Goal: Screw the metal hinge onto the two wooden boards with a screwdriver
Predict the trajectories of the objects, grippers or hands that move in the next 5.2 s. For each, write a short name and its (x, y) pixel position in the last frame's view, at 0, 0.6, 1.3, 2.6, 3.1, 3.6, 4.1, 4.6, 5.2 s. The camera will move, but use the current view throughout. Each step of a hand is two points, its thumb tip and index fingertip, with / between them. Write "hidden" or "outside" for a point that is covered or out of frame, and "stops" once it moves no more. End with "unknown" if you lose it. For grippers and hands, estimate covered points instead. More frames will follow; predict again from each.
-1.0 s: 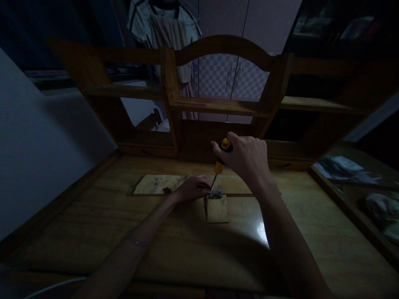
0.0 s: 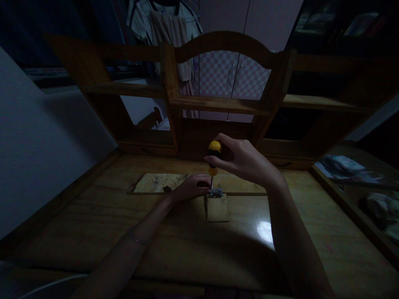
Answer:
right hand: (209, 159)/(218, 154) (218, 158)/(213, 147) (211, 152)/(213, 148) (210, 154)/(208, 145) (210, 153)/(210, 148) (210, 153)/(211, 148) (211, 152)/(210, 145) (212, 152)/(209, 144) (213, 156)/(206, 143)

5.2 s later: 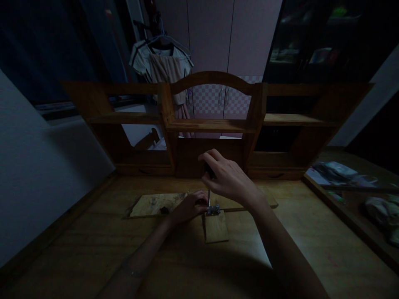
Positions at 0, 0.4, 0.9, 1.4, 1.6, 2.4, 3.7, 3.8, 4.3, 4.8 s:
right hand: (206, 174)/(199, 163) (207, 172)/(200, 163) (208, 169)/(201, 160) (209, 167)/(207, 164) (208, 174)/(201, 158) (209, 165)/(207, 164) (208, 175)/(200, 158) (206, 169)/(205, 159) (207, 167)/(206, 162) (207, 171)/(204, 162)

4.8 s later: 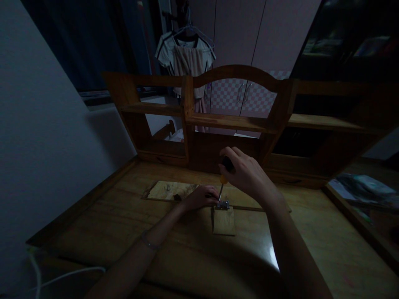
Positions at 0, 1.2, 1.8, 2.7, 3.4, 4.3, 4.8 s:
right hand: (224, 166)/(220, 157) (223, 166)/(222, 158) (221, 170)/(218, 156) (215, 167)/(218, 153) (219, 168)/(216, 161) (222, 164)/(218, 151) (223, 165)/(218, 151)

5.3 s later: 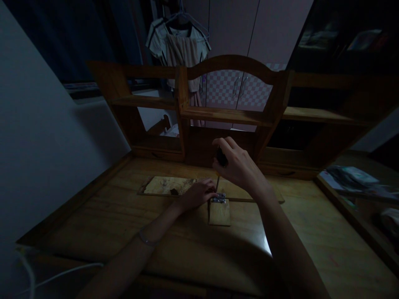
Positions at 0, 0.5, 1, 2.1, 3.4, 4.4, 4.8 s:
yellow and black screwdriver: (220, 167) (222, 165) (221, 160) (257, 154) (238, 169) stops
small metal screw: hidden hidden (211, 182) hidden (133, 172) stops
left hand: (218, 196)/(214, 194) (219, 194)/(215, 193) (212, 184)/(212, 182) (156, 164)/(155, 165) (225, 196)/(224, 194) stops
right hand: (217, 159)/(212, 146) (220, 157)/(215, 143) (221, 152)/(217, 139) (259, 140)/(258, 126) (233, 163)/(237, 157) (231, 163)/(237, 158) (230, 162)/(235, 156)

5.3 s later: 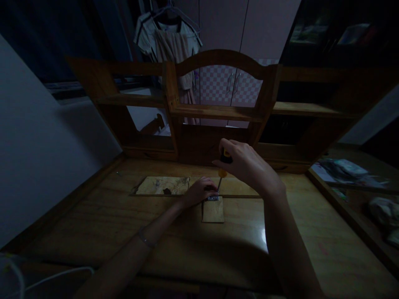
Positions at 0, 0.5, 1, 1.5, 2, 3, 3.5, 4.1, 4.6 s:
right hand: (217, 161)/(221, 155) (217, 158)/(217, 148) (219, 157)/(221, 153) (219, 155)/(216, 150) (221, 157)/(214, 148) (223, 157)/(216, 145) (221, 158)/(215, 151) (220, 159)/(215, 150) (219, 157)/(214, 144)

